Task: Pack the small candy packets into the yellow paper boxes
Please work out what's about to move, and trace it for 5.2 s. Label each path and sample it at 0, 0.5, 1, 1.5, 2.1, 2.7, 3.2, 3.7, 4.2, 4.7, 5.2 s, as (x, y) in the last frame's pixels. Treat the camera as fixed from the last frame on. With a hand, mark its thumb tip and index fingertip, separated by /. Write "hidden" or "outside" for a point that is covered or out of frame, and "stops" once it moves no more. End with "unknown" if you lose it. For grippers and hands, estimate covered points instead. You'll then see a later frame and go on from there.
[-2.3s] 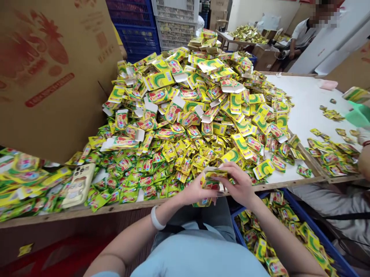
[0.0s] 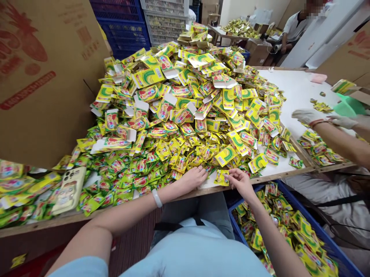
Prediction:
yellow candy packets: (222, 178) (213, 181) (240, 177) (240, 173) (244, 169) (232, 167) hidden hidden hidden hidden hidden
yellow paper box: hidden hidden hidden hidden (237, 131) (217, 170) (210, 185) (212, 197) (214, 201) (286, 151) (286, 151)
yellow candy packets: hidden hidden hidden hidden hidden hidden hidden hidden hidden (223, 164) (207, 175)
left hand: (202, 177)/(207, 176) (216, 184)/(216, 177) (230, 154)/(242, 146) (230, 140)/(232, 132) (236, 138)/(240, 131) (227, 183)/(227, 170) (219, 198)/(219, 178) (218, 216)/(221, 190) (221, 219)/(222, 188) (185, 184)/(188, 177) (182, 188)/(187, 179)
right hand: (226, 174)/(228, 174) (215, 175)/(216, 177) (237, 177)/(239, 178) (239, 172)/(240, 172) (240, 167)/(243, 167) (228, 171)/(223, 167) (223, 183)/(229, 189) (222, 193)/(221, 200) (222, 210)/(218, 212) (221, 159)/(227, 157) (210, 176)/(216, 176)

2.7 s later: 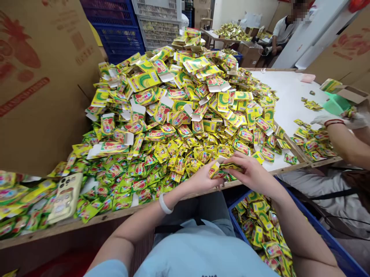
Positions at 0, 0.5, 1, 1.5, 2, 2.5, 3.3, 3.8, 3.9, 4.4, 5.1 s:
yellow paper box: (216, 169) (209, 185) (212, 196) (214, 200) (280, 149) stops
yellow candy packets: hidden hidden hidden hidden (221, 163) (206, 175) (212, 177) (251, 171) (250, 169) (212, 177) hidden
yellow paper box: (224, 156) (224, 156) (224, 156) (224, 156) (224, 156) hidden hidden (223, 163) (218, 163) (204, 184) (213, 190)
left hand: (226, 182)/(226, 170) (218, 197)/(218, 178) (219, 215)/(220, 189) (221, 218)/(221, 187) (185, 186)/(188, 179) (182, 189)/(187, 180) (208, 179)/(211, 176) (222, 174)/(218, 157) (220, 174)/(219, 164) (218, 198)/(212, 189) (225, 209)/(223, 185)
right hand: (227, 169)/(221, 166) (221, 182)/(228, 187) (222, 191)/(221, 198) (222, 209)/(218, 211) (220, 159)/(225, 157) (209, 175)/(215, 175) (211, 181)/(216, 174) (250, 174)/(252, 178) (249, 171)/(249, 173) (213, 178)/(208, 179) (221, 195)/(217, 197)

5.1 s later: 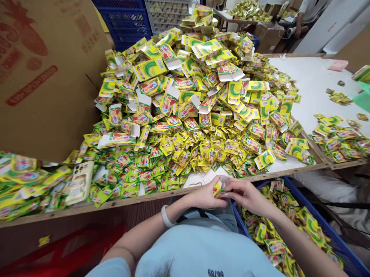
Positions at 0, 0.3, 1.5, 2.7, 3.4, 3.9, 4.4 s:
yellow paper box: (219, 188) (309, 129) hidden hidden hidden hidden hidden
green and yellow candy packets: hidden hidden (231, 151) (212, 158) (222, 140) (181, 154) (184, 146)
yellow paper box: hidden hidden hidden hidden (204, 118) (147, 151) (171, 152)
left hand: (230, 207)/(228, 182) (198, 177)/(201, 167) (194, 164)/(197, 160) (213, 160)/(213, 164) (194, 122)/(197, 126) (155, 146)/(164, 142) (190, 164)/(189, 155)
right hand: (227, 193)/(222, 194) (296, 141)/(302, 135) (237, 157)/(236, 158) (218, 164)/(222, 154) (227, 140)/(224, 141) (183, 151)/(185, 151) (186, 150)/(178, 149)

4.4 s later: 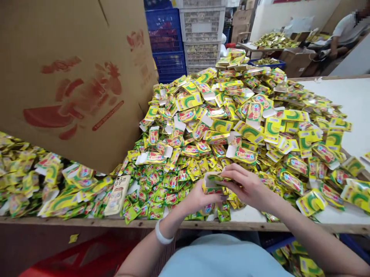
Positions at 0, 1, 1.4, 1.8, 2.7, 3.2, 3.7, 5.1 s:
yellow paper box: (212, 185) (239, 210) (349, 165) outside stops
green and yellow candy packets: hidden hidden hidden (209, 172) (252, 186) (262, 190) (270, 171) hidden
yellow paper box: hidden (248, 173) (248, 173) (248, 173) (248, 173) (250, 176) (240, 182) hidden
left hand: (228, 199)/(225, 187) (251, 231)/(251, 199) (221, 182)/(217, 167) (207, 172)/(209, 173) (245, 180)/(250, 182) (249, 184)/(248, 172) (253, 194)/(246, 188) (222, 179)/(219, 175)
right hand: (225, 184)/(217, 182) (248, 225)/(241, 224) (358, 172)/(365, 166) (267, 208)/(265, 205) (252, 189)/(250, 183) (262, 194)/(256, 190) (265, 176)/(265, 174) (241, 179)/(247, 181)

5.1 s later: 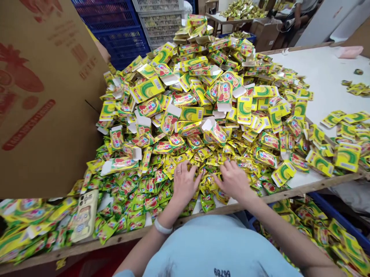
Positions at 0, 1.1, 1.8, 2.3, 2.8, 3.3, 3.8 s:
green and yellow candy packets: hidden (204, 179) (234, 164) (247, 162) (254, 158) hidden hidden
yellow paper box: (215, 132) (215, 132) (215, 132) (219, 138) (222, 165) (223, 175) (253, 169)
left hand: (200, 173)/(198, 170) (207, 180)/(203, 175) (230, 165)/(226, 152) (224, 137)/(210, 129) (229, 174)/(232, 164) (225, 192)/(216, 155) (229, 189)/(229, 159)
right hand: (219, 170)/(225, 170) (218, 181)/(213, 186) (236, 166)/(236, 162) (245, 162)/(246, 159) (251, 159)/(252, 154) (231, 179)/(225, 175) (269, 169)/(265, 170)

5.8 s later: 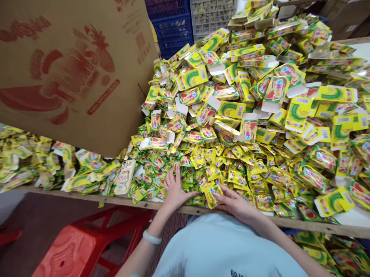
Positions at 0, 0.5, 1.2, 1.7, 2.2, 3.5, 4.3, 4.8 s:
yellow candy packets: (212, 192) (197, 176) (267, 166) (307, 162) (301, 168) (258, 159) (280, 154) (286, 148)
handful of green candy packets: (178, 175) (180, 167) (236, 157) (236, 171) hidden hidden hidden hidden
left hand: (194, 190)/(177, 165) (186, 167)/(179, 157) (231, 172)/(240, 157) (215, 187)/(223, 175) (251, 163)/(261, 158) (249, 163)/(248, 154) (229, 132)/(238, 118) (240, 142)/(236, 130)
right hand: (218, 198)/(213, 190) (200, 177)/(198, 174) (272, 171)/(263, 163) (308, 167)/(308, 165) (299, 170)/(294, 172) (256, 157)/(264, 154) (278, 155)/(272, 155) (281, 151)/(279, 153)

